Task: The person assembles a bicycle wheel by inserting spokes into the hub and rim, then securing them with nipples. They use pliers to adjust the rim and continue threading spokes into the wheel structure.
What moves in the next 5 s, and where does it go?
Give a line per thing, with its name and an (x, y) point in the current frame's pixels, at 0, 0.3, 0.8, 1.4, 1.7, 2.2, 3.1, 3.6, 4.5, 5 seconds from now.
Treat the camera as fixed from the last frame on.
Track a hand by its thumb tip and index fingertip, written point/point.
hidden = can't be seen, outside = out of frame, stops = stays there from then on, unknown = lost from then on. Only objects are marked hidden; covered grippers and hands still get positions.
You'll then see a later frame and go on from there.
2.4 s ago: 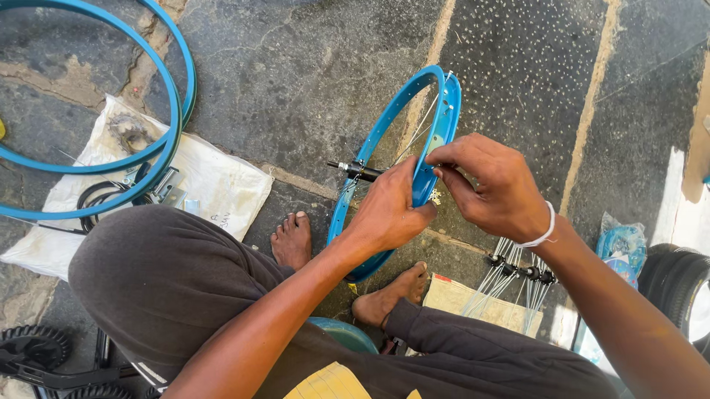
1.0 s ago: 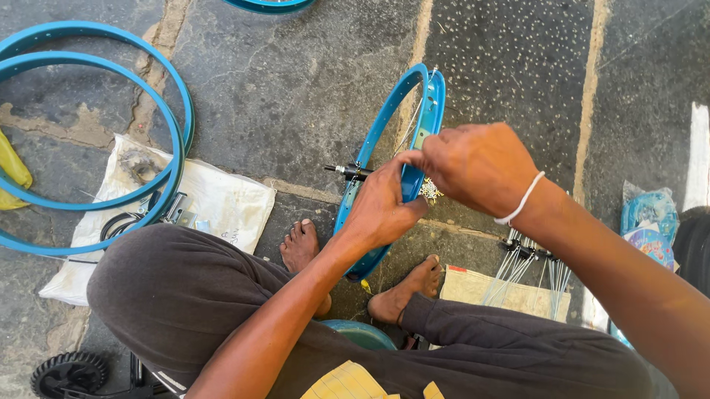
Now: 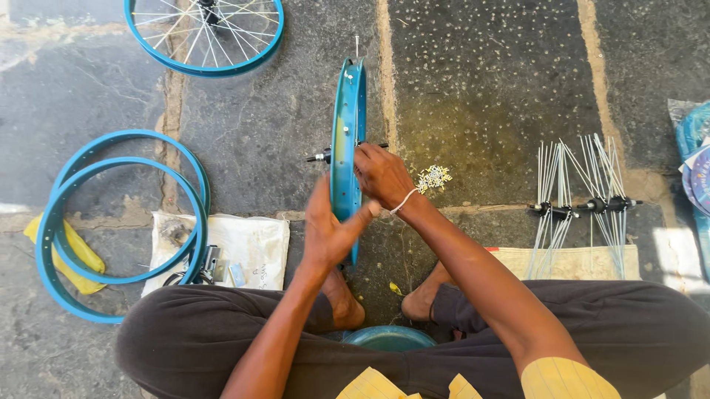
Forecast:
partly laced blue bicycle wheel with black hub: (348, 158) (347, 152) (351, 151) (337, 167) (341, 160) (334, 163) (331, 176) (331, 176) (337, 143) (347, 141)
left hand: (376, 209)/(350, 182) (378, 206)/(359, 176) (381, 204)/(359, 168) (366, 203)/(350, 188) (367, 198)/(356, 175) (369, 185)/(359, 162) (381, 191)/(367, 170) (379, 195)/(370, 169) (344, 186)/(320, 161) (353, 182)/(331, 164)
right hand: (357, 170)/(356, 158) (356, 181)/(356, 165) (356, 172)/(353, 162) (438, 191)/(444, 188) (436, 191)/(442, 188) (376, 154)/(373, 140) (349, 176)/(364, 163) (354, 177)/(353, 165) (328, 178)/(319, 172) (333, 171)/(338, 178)

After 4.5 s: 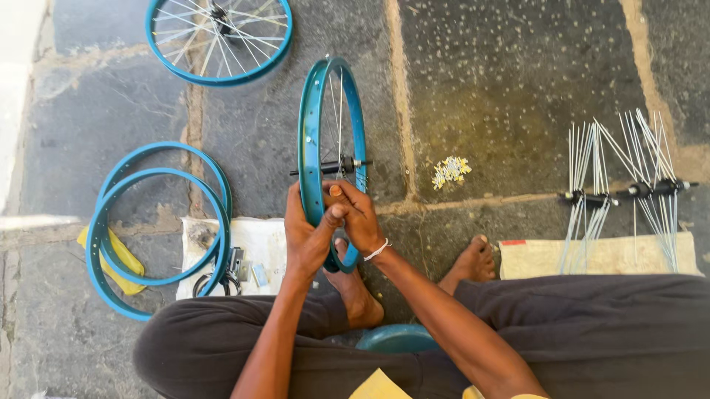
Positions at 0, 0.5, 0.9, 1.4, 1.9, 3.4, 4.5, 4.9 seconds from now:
partly laced blue bicycle wheel with black hub: (333, 164) (344, 159) (343, 158) (344, 160) (335, 163) (326, 188) (331, 186) (317, 196)
small metal spoke nipple: hidden hidden hidden hidden hidden hidden (385, 148) (327, 193)
left hand: (340, 209)/(320, 182) (352, 202)/(332, 183) (350, 200)/(331, 185) (355, 201)/(335, 185) (346, 197)/(333, 177) (357, 217)/(338, 203) (358, 214)/(344, 192) (348, 221)/(336, 186)
right hand: (335, 194)/(329, 188) (349, 181)/(356, 188) (355, 179)/(361, 184) (355, 188)/(367, 181) (370, 174)/(360, 169) (455, 188)/(460, 184) (399, 153)/(393, 151) (330, 197)/(322, 180)

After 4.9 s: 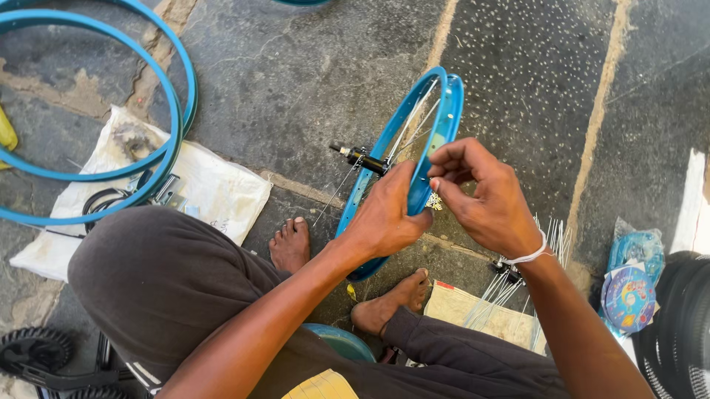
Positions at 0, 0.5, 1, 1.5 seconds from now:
partly laced blue bicycle wheel with black hub: (399, 172) (397, 173) (402, 174) (418, 173)
small metal spoke nipple: (429, 177) (427, 183) (425, 188) (439, 194)
left hand: (425, 211)/(425, 172) (430, 216)/(427, 185) stops
right hand: (431, 183)/(434, 162) (434, 189)/(439, 183) (427, 197)/(427, 185) (432, 197)/(435, 186)

